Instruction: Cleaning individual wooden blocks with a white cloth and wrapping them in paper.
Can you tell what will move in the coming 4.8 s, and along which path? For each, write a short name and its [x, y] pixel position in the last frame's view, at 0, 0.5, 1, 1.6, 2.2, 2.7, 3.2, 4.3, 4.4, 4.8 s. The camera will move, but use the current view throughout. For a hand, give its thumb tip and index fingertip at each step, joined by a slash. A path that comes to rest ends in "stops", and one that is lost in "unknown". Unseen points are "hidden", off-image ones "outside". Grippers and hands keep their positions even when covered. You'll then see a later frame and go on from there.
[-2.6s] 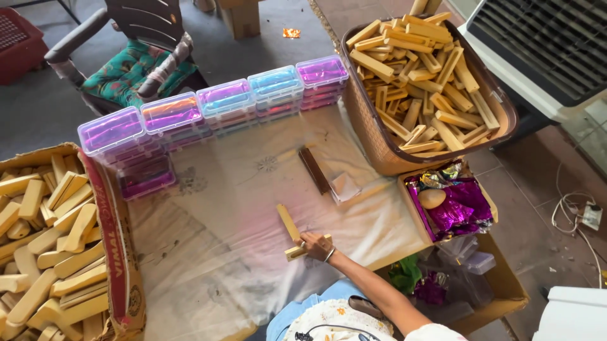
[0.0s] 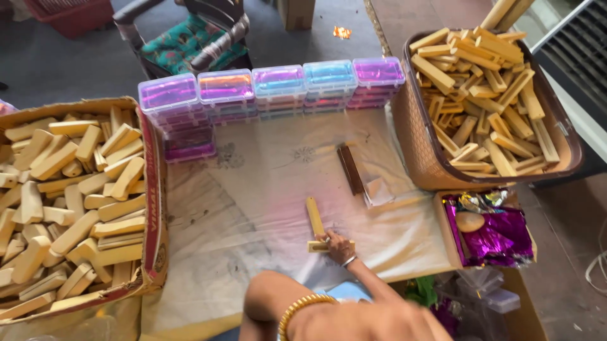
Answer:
slotted light wooden block: [315, 217] [315, 217] [315, 217] [308, 193] [309, 196] [313, 198] [299, 200] stops
narrow light wooden block: [327, 246] [332, 238] [340, 204] [338, 180] stops
white cloth: [377, 192] [377, 192] [377, 192] [383, 186] [316, 192] [322, 192] [332, 180] [332, 183] [332, 185] [333, 177]
right hand: [325, 241]/[317, 234] [329, 233]/[317, 226] [326, 212]/[336, 193] [364, 206]/[373, 193] [303, 217]/[306, 210] [306, 214]/[307, 207] [314, 207]/[310, 202] [320, 207]/[312, 197] [317, 210]/[309, 202] [319, 201]/[312, 196]

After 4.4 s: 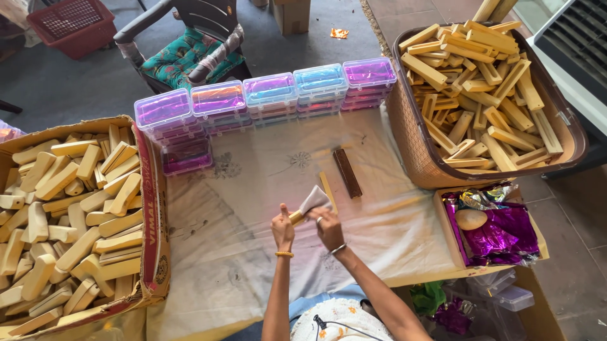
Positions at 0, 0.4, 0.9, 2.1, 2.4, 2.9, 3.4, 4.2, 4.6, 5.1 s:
white cloth: [316, 200] [315, 195] [320, 202] [305, 210] [313, 208] [313, 205] [312, 207] [303, 216] [303, 205] [304, 204]
left hand: [283, 204]/[294, 216] [276, 204]/[292, 214] [278, 205]/[296, 217] [293, 206]/[300, 217] [295, 203]/[295, 212] [299, 204]/[300, 205] [304, 204]/[303, 207] [285, 203]/[286, 205] [302, 208]/[301, 208] [303, 207]/[302, 209]
right hand: [314, 220]/[305, 213] [315, 211]/[307, 207] [312, 215]/[315, 201] [307, 221]/[308, 204] [320, 217]/[318, 207] [320, 215]/[320, 207] [312, 220]/[317, 205] [306, 219]/[303, 207] [307, 217]/[306, 203] [310, 216]/[308, 204]

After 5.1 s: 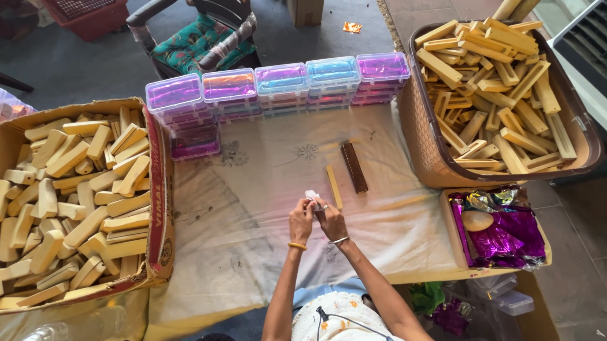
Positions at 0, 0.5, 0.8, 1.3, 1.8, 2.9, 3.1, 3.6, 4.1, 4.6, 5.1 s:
slotted light wooden block: [309, 207] [308, 207] [308, 206] [305, 209] [297, 212] [310, 207] [312, 216] [315, 210] [305, 206] [293, 196] [306, 185]
white cloth: [312, 197] [310, 196] [321, 213] [315, 216] [312, 212] [328, 198] [326, 204] [334, 199] [326, 210] [327, 200] [313, 198]
left hand: [310, 202]/[309, 203] [310, 201]/[307, 203] [297, 197]/[295, 196] [294, 200]/[293, 199] [292, 198]/[288, 208] [291, 198]/[299, 207] [296, 206]/[308, 217] [297, 203]/[305, 213] [302, 202]/[294, 200] [297, 205]/[296, 201] [301, 206]/[301, 195]
right hand: [316, 211]/[315, 199] [315, 211]/[314, 198] [318, 214]/[317, 202] [313, 217]/[313, 208] [316, 218]/[317, 208] [333, 200]/[330, 195] [325, 210]/[326, 203] [334, 202]/[334, 199] [333, 202]/[324, 204] [328, 205]/[334, 197] [311, 197]/[314, 193]

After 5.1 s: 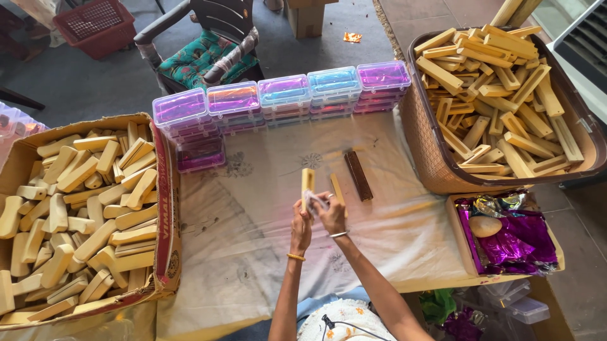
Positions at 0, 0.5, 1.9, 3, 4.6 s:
slotted light wooden block: [307, 189] [312, 200] [316, 205] [310, 212] [319, 222]
white cloth: [315, 202] [325, 191] [313, 214] [323, 204] [313, 234]
left hand: [303, 211]/[303, 200] [301, 210]/[303, 201] [298, 209]/[307, 210] [289, 208]/[305, 218] unknown
right hand: [313, 201]/[316, 197] [320, 194]/[325, 187] [317, 209]/[321, 207] [311, 216]/[312, 212] [322, 236]/[313, 223]

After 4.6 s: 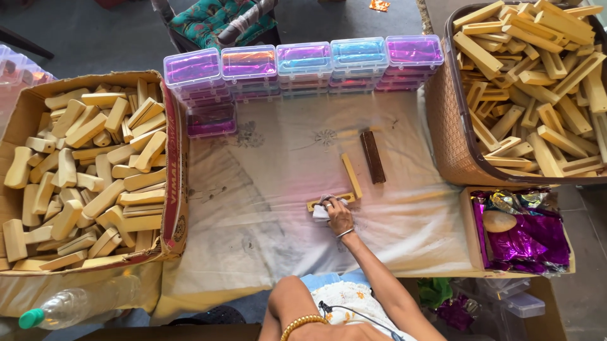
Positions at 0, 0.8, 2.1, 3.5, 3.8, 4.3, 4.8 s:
slotted light wooden block: [330, 201] [326, 189] [327, 197] [323, 189] [325, 193] [320, 192] [318, 190]
white cloth: [322, 212] [332, 193] [334, 192] [336, 193] [335, 191] [333, 193] [325, 184]
right hand: [332, 215]/[324, 202] [335, 196]/[331, 186] [334, 193]/[332, 186] [334, 193]/[334, 186] [331, 192]/[332, 187] [332, 192]/[334, 187] [330, 190]/[329, 179]

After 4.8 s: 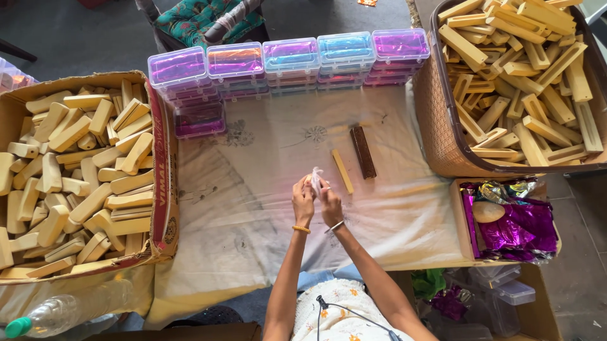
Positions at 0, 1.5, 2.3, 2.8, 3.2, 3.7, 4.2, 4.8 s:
slotted light wooden block: [309, 188] [311, 185] [317, 197] [319, 182] [308, 185] [303, 187] [304, 198] [300, 190]
white cloth: [317, 182] [321, 192] [319, 178] [324, 188] [317, 189] [317, 190] [307, 188] [304, 183]
left hand: [307, 180]/[308, 175] [302, 177]/[301, 174] [318, 183]/[315, 181] [319, 182]/[314, 179] [299, 179]/[299, 177] [290, 181]/[293, 181] [302, 191]/[302, 192] [299, 185]/[298, 183]
right hand: [321, 187]/[320, 177] [323, 197]/[327, 190] [323, 193]/[326, 190] [325, 198]/[327, 195] [320, 198]/[322, 192] [323, 199]/[324, 191] [315, 198]/[313, 189] [320, 192]/[314, 181]

